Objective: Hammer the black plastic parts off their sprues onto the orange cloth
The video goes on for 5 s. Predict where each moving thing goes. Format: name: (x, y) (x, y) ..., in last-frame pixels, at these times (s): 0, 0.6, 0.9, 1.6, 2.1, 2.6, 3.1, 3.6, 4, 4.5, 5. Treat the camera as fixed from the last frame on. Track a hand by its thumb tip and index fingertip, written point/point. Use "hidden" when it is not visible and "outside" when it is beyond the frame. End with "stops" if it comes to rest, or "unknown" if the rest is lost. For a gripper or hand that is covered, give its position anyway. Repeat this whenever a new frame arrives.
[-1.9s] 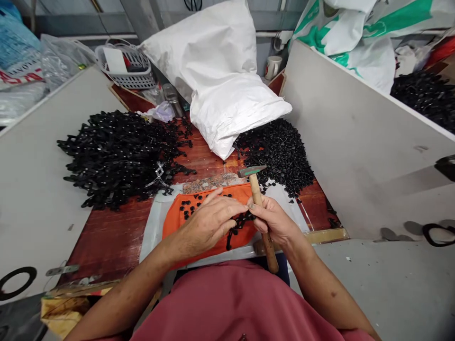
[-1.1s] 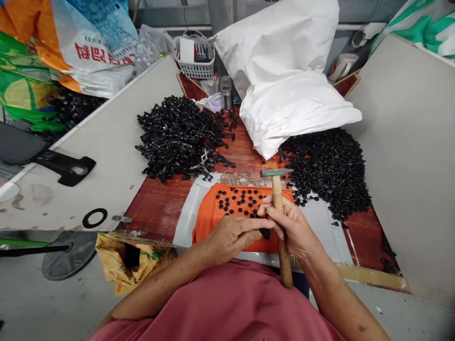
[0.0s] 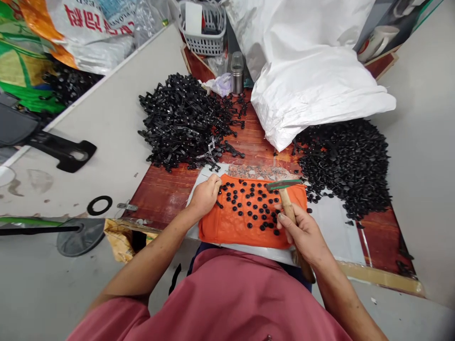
wooden-handled hammer: (292, 224) (270, 212) (263, 203) (264, 199) (276, 205) (280, 211) (280, 213) (260, 196) (262, 196) (270, 192) (284, 209)
black plastic sprue with parts: (218, 195) (218, 195) (218, 196) (216, 194) (213, 199) (214, 178) (215, 181) (213, 182) (210, 179) (212, 175) (221, 181)
left hand: (219, 181)/(220, 186) (218, 183)/(217, 183) (217, 183)/(217, 183) (218, 188)/(221, 185) (213, 213)/(217, 216) (220, 180)/(220, 180) (221, 182)/(221, 182) (221, 183)/(220, 182) (209, 179)/(214, 177) (214, 179)/(219, 181) (223, 182)/(224, 186)
right hand: (278, 212)/(274, 208) (256, 207)/(246, 188) (252, 198)/(236, 180) (246, 193)/(235, 179) (262, 198)/(250, 177) (270, 206)/(259, 187) (268, 205)/(257, 187) (246, 189)/(236, 171) (245, 190)/(234, 174) (258, 187)/(249, 169) (274, 201)/(266, 182)

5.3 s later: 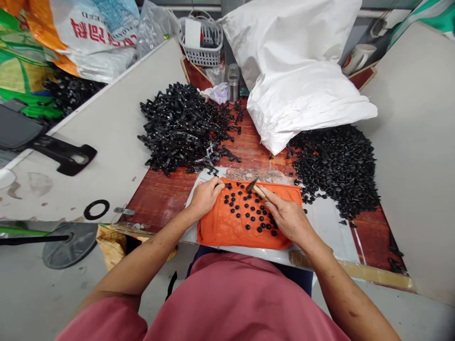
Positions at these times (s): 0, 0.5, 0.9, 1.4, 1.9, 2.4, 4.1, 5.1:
wooden-handled hammer: (280, 209) (277, 208) (274, 206) (262, 205) (265, 199) (267, 204) (327, 245) (351, 238)
black plastic sprue with parts: (220, 185) (219, 185) (220, 186) (218, 186) (217, 183) (219, 186) (256, 94) hidden
left hand: (223, 185)/(223, 188) (222, 185)/(222, 189) (223, 186)/(222, 190) (224, 187)/(221, 190) (220, 184)/(219, 188) (224, 186)/(222, 191) (275, 117)/(270, 116) (311, 183)/(302, 175)
right hand: (267, 202)/(259, 185) (265, 200)/(256, 183) (261, 200)/(252, 184) (251, 196)/(240, 178) (257, 195)/(250, 175) (258, 199)/(250, 181) (325, 237)/(319, 219) (343, 230)/(332, 217)

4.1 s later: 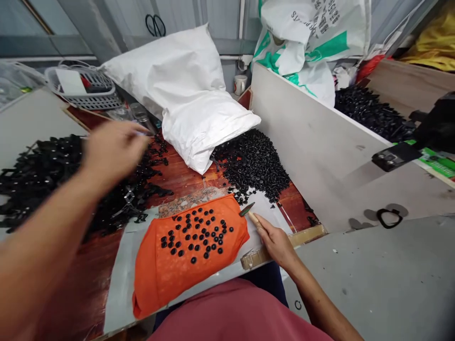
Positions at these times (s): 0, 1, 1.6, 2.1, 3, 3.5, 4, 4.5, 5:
wooden-handled hammer: (264, 233) (272, 219) (193, 241) (224, 238) (203, 237) (203, 233) (185, 228) (176, 223) (209, 220)
black plastic sprue with parts: hidden (225, 194) (180, 256) (148, 258) (151, 258) (154, 259) (145, 266) (127, 281) (151, 265)
left hand: (171, 147)/(171, 146) (217, 193)/(215, 187) (172, 248)/(174, 263) (147, 247)/(141, 265) (153, 245)/(141, 262) (154, 247)/(145, 266) (146, 257)/(145, 269) (127, 272)/(133, 287) (151, 253)/(142, 274)
right hand: (260, 227)/(254, 213) (262, 216)/(257, 208) (183, 245)/(181, 243) (215, 240)/(214, 239) (190, 238)/(176, 226) (193, 232)/(183, 218) (168, 235)/(171, 233) (160, 227)/(165, 227) (199, 223)/(195, 214)

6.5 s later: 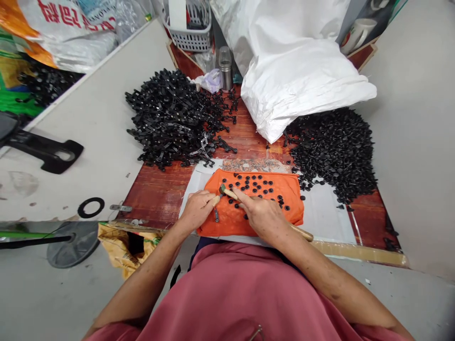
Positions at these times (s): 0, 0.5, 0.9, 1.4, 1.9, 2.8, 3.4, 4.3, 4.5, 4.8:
wooden-handled hammer: (260, 210) (257, 205) (267, 208) (263, 207) (258, 209) (267, 203) (282, 208) (275, 203) (260, 192) (259, 195)
black plastic sprue with parts: (216, 207) (213, 204) (216, 205) (216, 206) (217, 207) (213, 200) (206, 181) (216, 180) stops
left hand: (218, 198)/(209, 210) (215, 196)/(206, 207) (217, 197)/(209, 208) (218, 197)/(208, 208) (218, 197)/(209, 209) (213, 198)/(215, 203) (211, 181)/(209, 184) (219, 180)/(214, 185) stops
right hand: (246, 204)/(235, 186) (244, 199)/(235, 181) (256, 201)/(247, 184) (254, 203)/(244, 185) (242, 202)/(234, 184) (250, 195)/(241, 178) (272, 200)/(262, 182) (257, 193)/(248, 176) (245, 186)/(237, 169) (241, 186)/(234, 171)

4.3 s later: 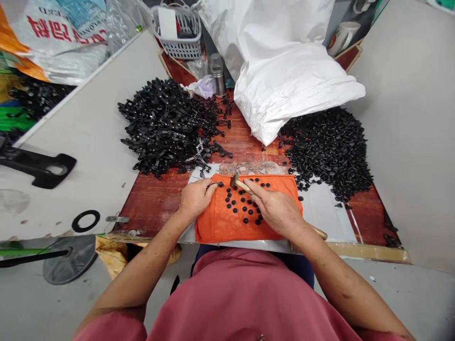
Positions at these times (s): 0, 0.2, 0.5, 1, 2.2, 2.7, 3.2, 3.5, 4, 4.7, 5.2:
wooden-handled hammer: (273, 206) (257, 195) (257, 198) (261, 194) (279, 221) (281, 229) (281, 230) (279, 229) (274, 226) stops
black plastic sprue with parts: (213, 185) (212, 185) (211, 186) (203, 197) (211, 211) (220, 215) (222, 216) (221, 216) (218, 216) (221, 217) (220, 218)
left hand: (216, 185)/(212, 190) (216, 185)/(213, 189) (216, 186)/(214, 189) (201, 198)/(212, 202) (217, 201)/(214, 200) (221, 198)/(220, 203) (222, 199)/(221, 201) (223, 199)/(219, 201) (219, 196)/(219, 201) (222, 197)/(221, 202) (224, 198)/(222, 201)
right hand: (254, 196)/(245, 179) (242, 190)/(233, 173) (238, 189)/(230, 175) (237, 188)/(231, 175) (268, 216)/(256, 198) (272, 224)/(262, 206) (271, 224)/(261, 206) (264, 223)/(256, 205) (260, 219)/(251, 201) stops

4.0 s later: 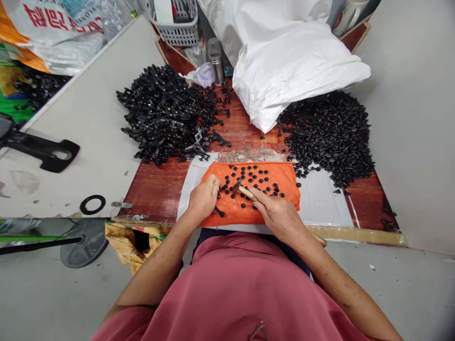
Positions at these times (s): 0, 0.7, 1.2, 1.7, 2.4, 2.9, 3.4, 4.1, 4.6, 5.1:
wooden-handled hammer: (270, 209) (271, 210) (270, 212) (273, 210) (276, 214) (277, 215) (265, 207) (261, 206) (318, 220) (319, 217)
black plastic sprue with parts: (217, 202) (219, 204) (219, 205) (213, 204) (219, 202) (219, 203) (220, 203) (218, 204) (113, 42) (131, 40)
left hand: (218, 182)/(218, 188) (221, 184)/(220, 189) (222, 184)/(221, 188) (214, 193)/(217, 189) (217, 187)/(219, 190) (218, 188)/(219, 190) (218, 188)/(218, 190) (221, 188)/(221, 192) (220, 70)/(213, 73) (306, 137)/(308, 136)
right hand: (257, 203)/(248, 187) (258, 204)/(249, 188) (258, 204)/(249, 187) (260, 204)/(252, 188) (262, 206)/(255, 192) (263, 206)/(254, 192) (252, 203)/(241, 183) (250, 203)/(240, 184) (318, 214)/(311, 198) (321, 213)/(309, 197)

